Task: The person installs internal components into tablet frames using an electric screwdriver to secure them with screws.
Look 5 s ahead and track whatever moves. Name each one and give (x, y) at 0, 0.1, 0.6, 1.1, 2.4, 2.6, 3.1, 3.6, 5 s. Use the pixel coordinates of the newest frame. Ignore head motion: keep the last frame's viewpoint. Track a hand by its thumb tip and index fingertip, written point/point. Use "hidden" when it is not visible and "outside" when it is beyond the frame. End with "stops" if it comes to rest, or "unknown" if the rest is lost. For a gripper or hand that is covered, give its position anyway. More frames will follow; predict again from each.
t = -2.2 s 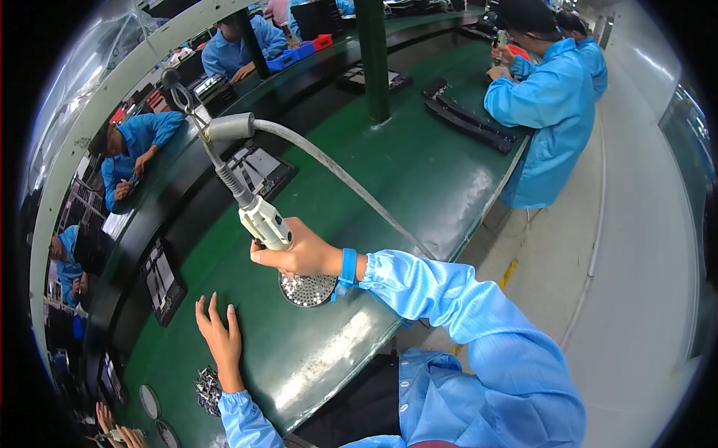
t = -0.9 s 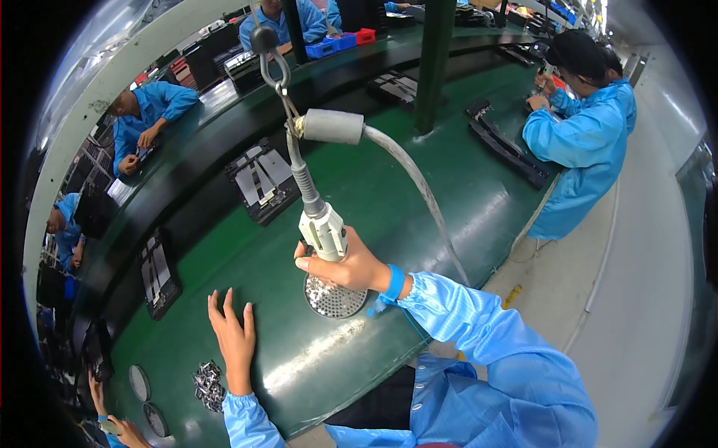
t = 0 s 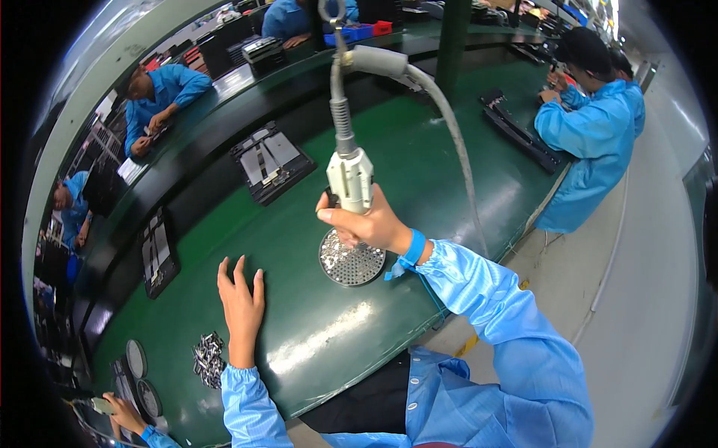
pale green electric screwdriver: (351, 185) (354, 185) (355, 175) (356, 179) (341, 248) (341, 247) (344, 239) (343, 233) (346, 201)
left hand: (258, 275)/(242, 260) (258, 276)/(242, 260) (256, 272)/(243, 259) (257, 275)/(245, 262) (349, 282)/(342, 281) (349, 283)/(342, 281) (352, 284)/(343, 281) (350, 284)/(342, 285) (339, 301)/(320, 286)
right hand: (326, 215)/(326, 215) (326, 216)/(328, 215) (325, 211)/(322, 207) (326, 215)/(325, 214) (305, 236)/(303, 235) (306, 237)/(303, 235) (307, 236)/(305, 237) (304, 239)/(302, 240) (320, 234)/(312, 230)

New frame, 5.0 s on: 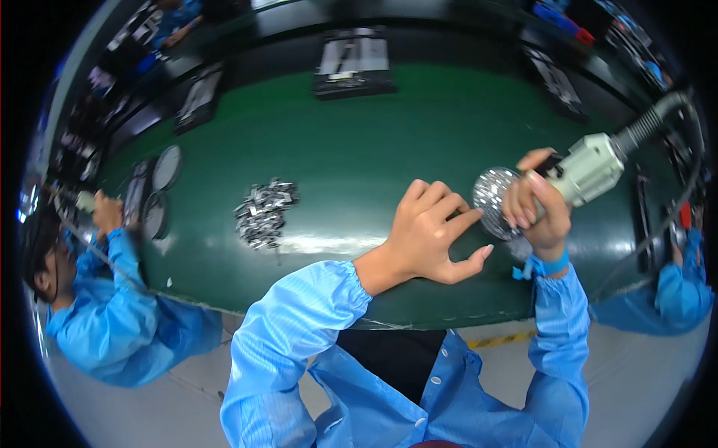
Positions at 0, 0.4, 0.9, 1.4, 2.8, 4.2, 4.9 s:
pale green electric screwdriver: (583, 174) (588, 178) (585, 186) (596, 175) (596, 178) (573, 164) (418, 138)
black tablet frame with silver panel: (353, 63) (353, 63) (355, 65) (371, 209) (389, 257) (401, 270) (420, 298)
small metal bracket: hidden hidden hidden hidden (321, 161) (349, 186) (383, 212)
left hand: (484, 243)/(476, 215) (314, 40)/(276, 59) (334, 43)/(318, 59) (320, 208)/(295, 181) (312, 167)/(319, 156) (343, 189)/(349, 183) (376, 217)/(383, 217)
right hand: (537, 175)/(523, 163) (539, 180)/(533, 167) (534, 188)/(533, 176) (551, 173)/(535, 156) (551, 175)/(533, 158) (517, 162)/(498, 147) (373, 151)/(345, 150)

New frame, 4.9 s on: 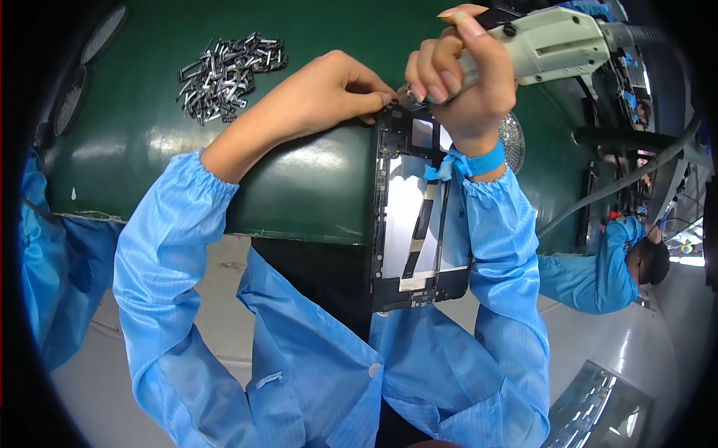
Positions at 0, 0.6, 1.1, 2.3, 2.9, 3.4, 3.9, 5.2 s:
pale green electric screwdriver: (547, 47) (533, 45) (517, 28) (500, 39) (591, 104) (592, 137) (590, 159) (588, 151)
black tablet frame with silver panel: (423, 205) (414, 208) (407, 213) (418, 217) (410, 149) outside outside outside
black tablet frame with silver panel: outside outside outside outside outside outside outside (383, 104)
left hand: (390, 102)/(388, 106) (390, 102)/(388, 105) (388, 105)/(385, 107) (380, 108)/(378, 97) (403, 254)/(414, 206) (343, 3)/outside outside (368, 92)/(333, 49)
right hand: (479, 28)/(441, 10) (465, 23)/(437, 19) (443, 15)/(415, 21) (422, 27)/(416, 26) (550, 76)/(544, 61) (569, 112)/(563, 99) (568, 133)/(565, 120) (559, 129)/(555, 114)

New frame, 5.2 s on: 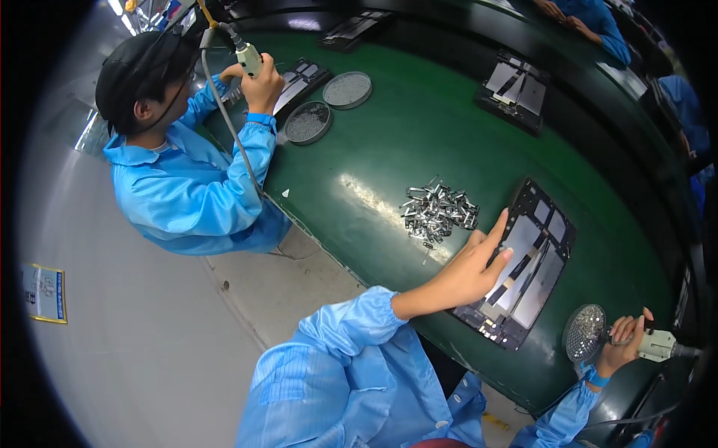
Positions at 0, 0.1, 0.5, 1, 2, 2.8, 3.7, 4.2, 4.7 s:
black tablet frame with silver panel: (518, 265) (518, 271) (527, 300) (520, 298) stops
small metal bracket: hidden hidden hidden (427, 249) (528, 236) (527, 203) (541, 220) stops
left hand: (510, 256)/(502, 213) (506, 259)/(497, 218) (503, 286)/(501, 257) (423, 253)/(423, 245) (524, 237)/(524, 231) (525, 203)/(524, 205) (535, 218)/(535, 210) stops

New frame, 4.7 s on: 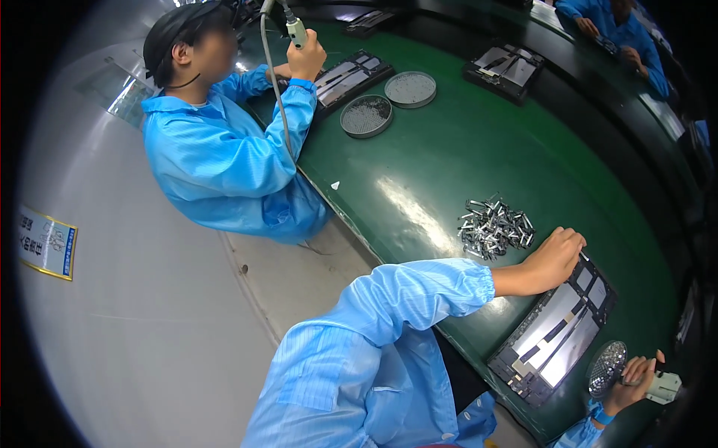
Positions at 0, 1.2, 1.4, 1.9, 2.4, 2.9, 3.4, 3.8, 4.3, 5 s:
pale green electric screwdriver: (662, 386) (663, 377) (661, 389) (656, 389) (653, 392) (662, 394) (663, 291) (646, 269) stops
black tablet frame with silver panel: (554, 328) (524, 345) (527, 345) (527, 343) (526, 344) (528, 348) (524, 354) (522, 354) stops
small metal bracket: (585, 255) (563, 262) (559, 263) (553, 259) (552, 258) (557, 264) (556, 275) stops
left hand: (579, 249)/(581, 247) (556, 269)/(555, 266) (555, 260)/(551, 258) (552, 256)/(546, 256) (550, 253)/(544, 254) (550, 263)/(547, 260) (550, 267)/(549, 268) stops
right hand: (655, 363)/(659, 347) (645, 361)/(645, 340) (648, 362)/(649, 343) (643, 365)/(644, 346) (640, 366)/(640, 355) (653, 370)/(658, 344) (628, 261)/(614, 239) (612, 248)/(596, 226) stops

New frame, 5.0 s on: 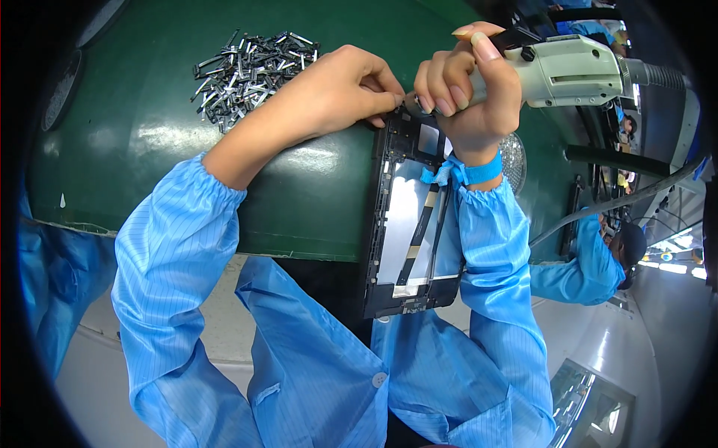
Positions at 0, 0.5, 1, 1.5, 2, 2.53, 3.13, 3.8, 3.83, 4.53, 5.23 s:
pale green electric screwdriver: (561, 72) (556, 64) (525, 50) (513, 37) (597, 103) (586, 160) (576, 162) (577, 160) (578, 159) (587, 162) (587, 161)
black tablet frame with silver panel: (413, 213) (411, 215) (420, 216) (420, 215) (405, 141) outside outside stops
black tablet frame with silver panel: hidden hidden hidden (543, 42) (543, 42) (543, 42) (492, 18) (461, 70) (450, 84) (415, 181) (415, 181)
left hand: (399, 102)/(396, 101) (397, 103)/(395, 101) (389, 103)/(388, 103) (364, 99)/(370, 86) (397, 244)/(397, 178) outside (481, 26)/outside (436, 43)/outside (418, 63)/(395, 7) (254, 69)/(247, 67) (333, 52)/(326, 45)
right hand: (492, 48)/(452, 28) (488, 39)/(444, 23) (441, 27)/(435, 36) (442, 22)/(430, 35) (556, 69)/(550, 60) (566, 136)/(564, 126) (552, 138)/(549, 126) (552, 138)/(548, 125) (552, 137)/(548, 124) (560, 141)/(556, 122) (558, 138)/(555, 121)

